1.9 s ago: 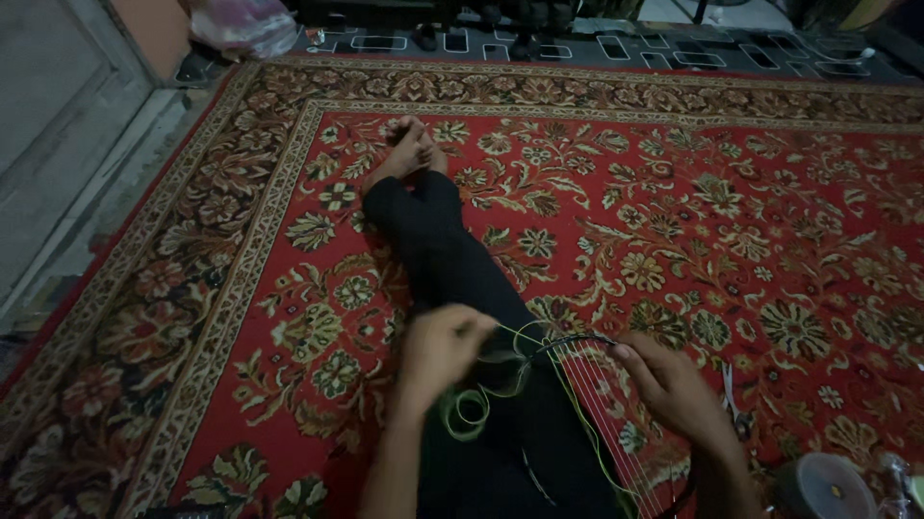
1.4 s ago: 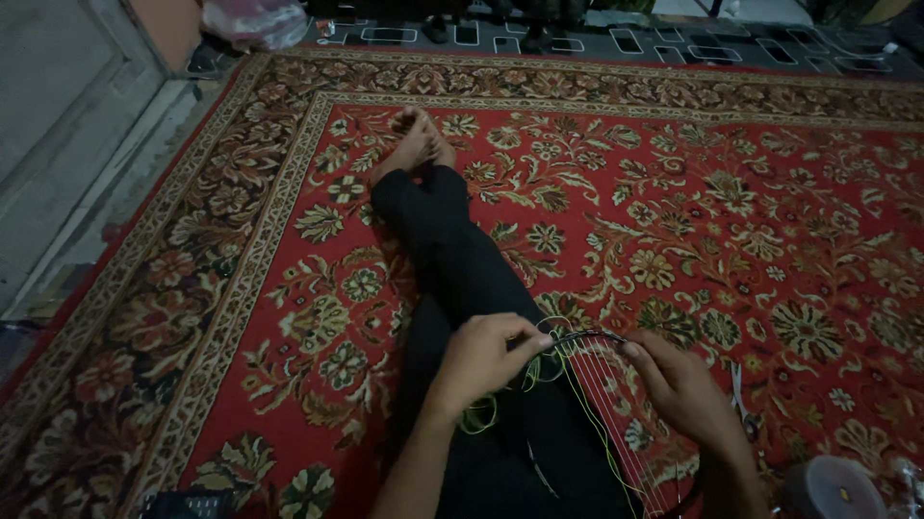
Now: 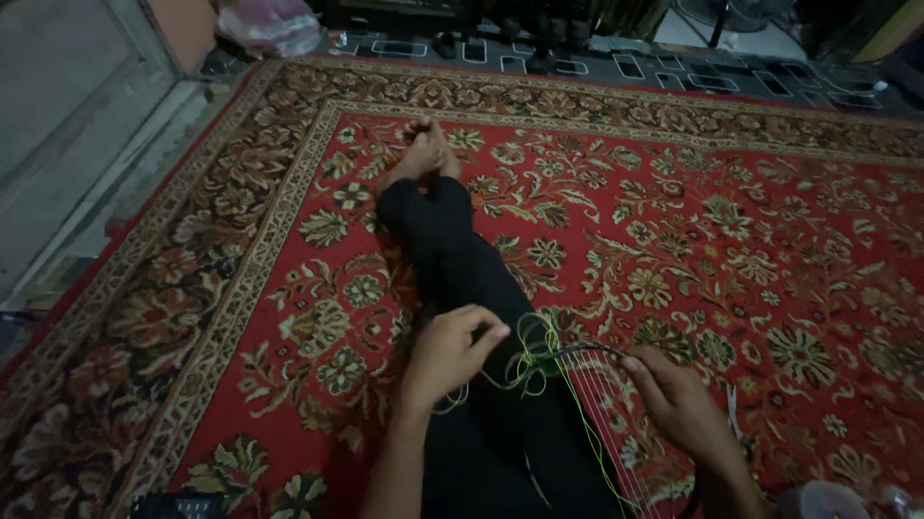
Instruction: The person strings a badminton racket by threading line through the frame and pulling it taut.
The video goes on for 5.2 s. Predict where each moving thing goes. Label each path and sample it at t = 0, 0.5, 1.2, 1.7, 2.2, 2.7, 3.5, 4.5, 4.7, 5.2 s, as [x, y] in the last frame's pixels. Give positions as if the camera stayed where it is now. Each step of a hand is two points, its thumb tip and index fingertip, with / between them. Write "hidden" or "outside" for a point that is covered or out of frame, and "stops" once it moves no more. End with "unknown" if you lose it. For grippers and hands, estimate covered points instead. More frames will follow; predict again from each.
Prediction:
neon green racket string: [527, 360] [464, 320] [539, 373] [531, 377] [494, 371] [512, 398] [409, 326] [484, 414] stops
left hand: [506, 327]/[505, 336] [420, 296]/[429, 290] [524, 343]/[526, 339] [525, 320]/[528, 318] [343, 296]/[350, 300] [531, 355]/[493, 372] [388, 295]/[377, 305] [529, 352]/[534, 356] [536, 354]/[542, 360] [540, 356]/[545, 360]

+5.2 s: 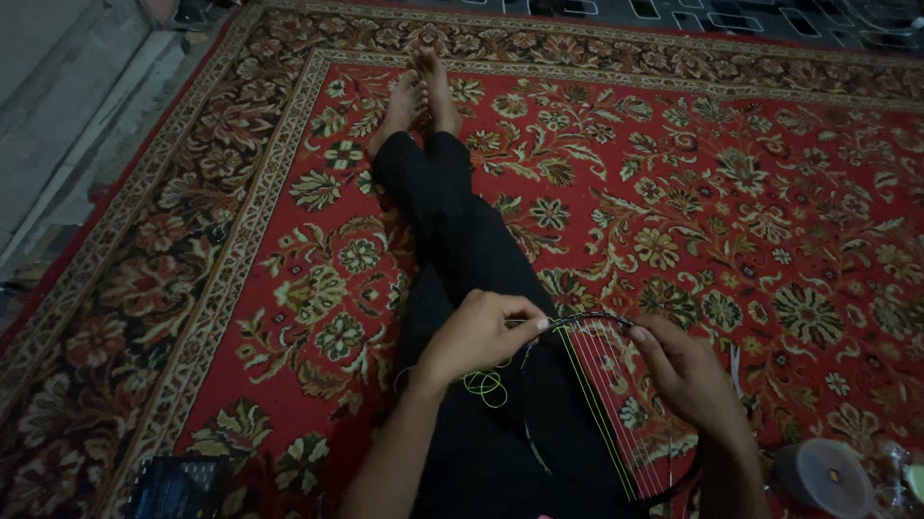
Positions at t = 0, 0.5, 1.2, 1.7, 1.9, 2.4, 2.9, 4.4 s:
badminton racket with purple grip: [614, 409] [617, 408] [616, 413] [604, 391] [567, 340] [603, 287] [597, 287] [701, 271]
neon green racket string: [485, 383] [444, 373] [468, 323] [465, 333] [482, 258] [511, 227] [529, 220] [579, 399]
left hand: [544, 324]/[549, 328] [547, 308]/[544, 340] [541, 317]/[545, 306] [543, 320]/[544, 302] [507, 269]/[505, 256] [584, 359]/[586, 354] [599, 381]/[577, 347] [549, 337]/[568, 329]
right hand: [637, 334]/[623, 343] [639, 333]/[623, 339] [639, 336]/[620, 342] [649, 340]/[629, 315] [624, 410]/[619, 423] [625, 394]/[615, 371] [619, 400]/[612, 396] [698, 372]/[669, 397]

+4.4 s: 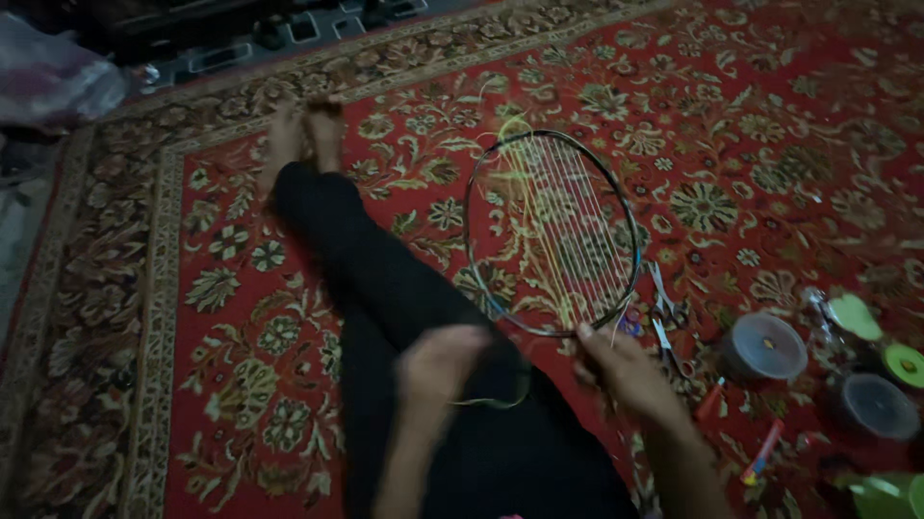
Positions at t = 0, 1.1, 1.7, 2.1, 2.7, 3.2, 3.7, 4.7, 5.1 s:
badminton racket with purple grip: [552, 234] [633, 227] [653, 218] [651, 212] [632, 221] [644, 223] [588, 229] [589, 288] [589, 288]
neon green racket string: [498, 396] [428, 381] [553, 400] [552, 397] [460, 354] [515, 373] [488, 382] [609, 318] [554, 358]
left hand: [448, 351]/[465, 335] [397, 318]/[416, 326] [523, 345]/[523, 357] [512, 321]/[507, 293] [422, 298]/[424, 286] [473, 318]/[478, 327] [594, 330]/[590, 319] [587, 325]/[575, 283] [626, 355]/[627, 357]
right hand: [585, 326]/[571, 359] [640, 308]/[607, 309] [655, 305]/[642, 329] [659, 304]/[618, 304] [636, 311]/[628, 324] [647, 307]/[656, 342] [600, 310]/[589, 333] [695, 331]/[705, 345] [684, 359]/[695, 371]

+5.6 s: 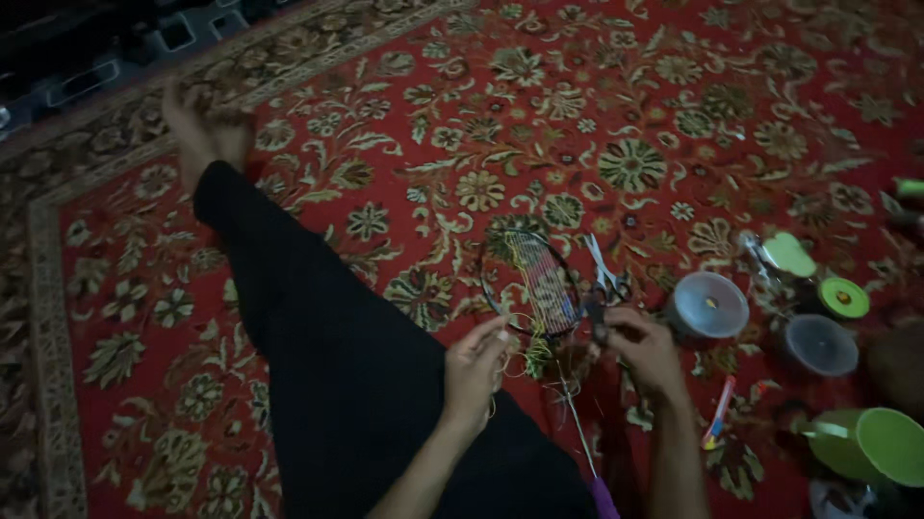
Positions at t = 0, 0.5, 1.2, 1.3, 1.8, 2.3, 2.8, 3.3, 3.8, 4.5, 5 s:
badminton racket with purple grip: [530, 284] [530, 284] [530, 284] [530, 284] [530, 284] [510, 247] [611, 214] [584, 218] [482, 227] [462, 235] [458, 237]
neon green racket string: [527, 353] [499, 366] [502, 369] [503, 370] [502, 359] [485, 387] [485, 415] [388, 402] [360, 443] [358, 451] [357, 450]
black-handled scissors: [596, 320] [544, 355] [543, 360] [565, 350] [580, 354] [593, 358] [605, 362] stops
left hand: [503, 334]/[506, 315] [512, 337]/[512, 327] [508, 337]/[510, 331] [505, 335]/[507, 330] [479, 318]/[487, 319] [535, 349]/[536, 343] [530, 387]/[524, 402] [445, 378]/[454, 361] [473, 386]/[484, 371] [469, 378]/[474, 364] [467, 380]/[477, 364]
right hand: [604, 332]/[603, 326] [543, 384]/[560, 362] [541, 384]/[561, 376] [563, 354]/[576, 363] [584, 332]/[597, 349] [538, 317]/[545, 334] [616, 293]/[629, 334] [591, 310]/[604, 332] [511, 350]/[546, 359] [500, 366]/[526, 371] [492, 365]/[520, 379]

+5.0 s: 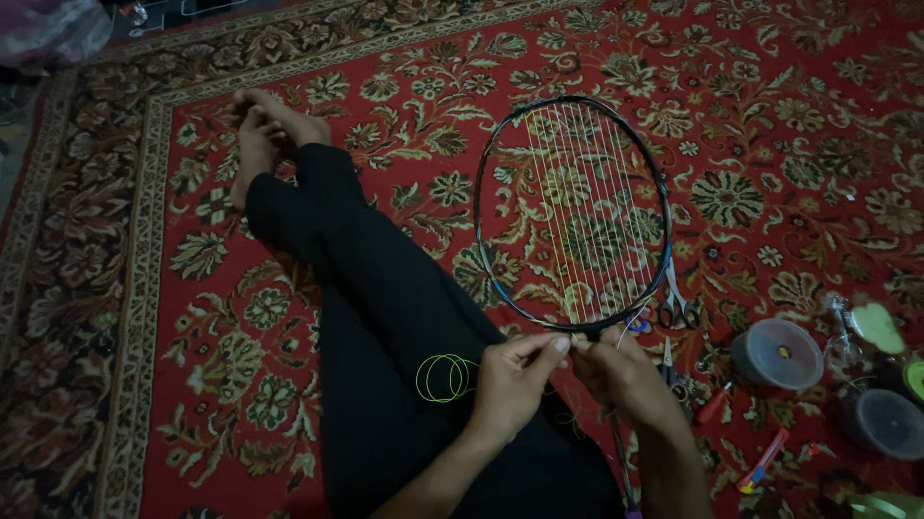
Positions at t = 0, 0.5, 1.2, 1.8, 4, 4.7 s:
badminton racket with purple grip: [573, 213] [571, 213] [529, 309] [528, 316] [547, 306] [542, 307]
neon green racket string: [448, 378] [451, 377] [545, 449] [537, 455] [528, 389] [513, 431]
left hand: [565, 342]/[573, 332] [565, 338]/[574, 331] [452, 269]/[457, 266] [440, 267]/[443, 258] [330, 249]/[354, 231] [408, 258]/[407, 241]
right hand: [578, 339]/[604, 359] [579, 342]/[598, 367] [581, 410]/[600, 413] [575, 420]/[570, 415] [580, 434]/[565, 433] [586, 425]/[569, 416]

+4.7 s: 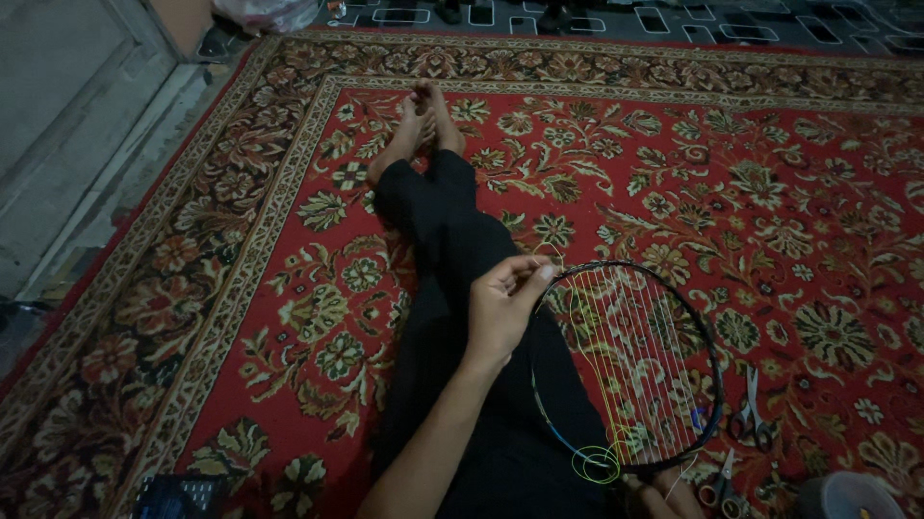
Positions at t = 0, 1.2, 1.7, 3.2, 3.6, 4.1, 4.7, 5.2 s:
badminton racket with purple grip: [625, 366] [659, 316] [660, 316] [717, 299] [720, 301] [697, 294] [703, 302] [740, 300]
neon green racket string: [596, 458] [621, 429] [622, 431] [608, 433] [608, 414] [614, 441] [524, 384] [556, 413]
left hand: [550, 272]/[551, 258] [634, 403]/[617, 347] [637, 408]/[610, 346] [607, 373]/[610, 357] [613, 387]/[610, 390] [631, 388]/[631, 381] [507, 331]/[519, 317] [457, 288]/[486, 288]
right hand: [634, 496]/[618, 480] [649, 450]/[678, 473] [646, 446]/[643, 464] [689, 426]/[703, 436] [679, 421]/[712, 467] [673, 423]/[700, 445] [673, 424]/[678, 437] [699, 420]/[723, 442]

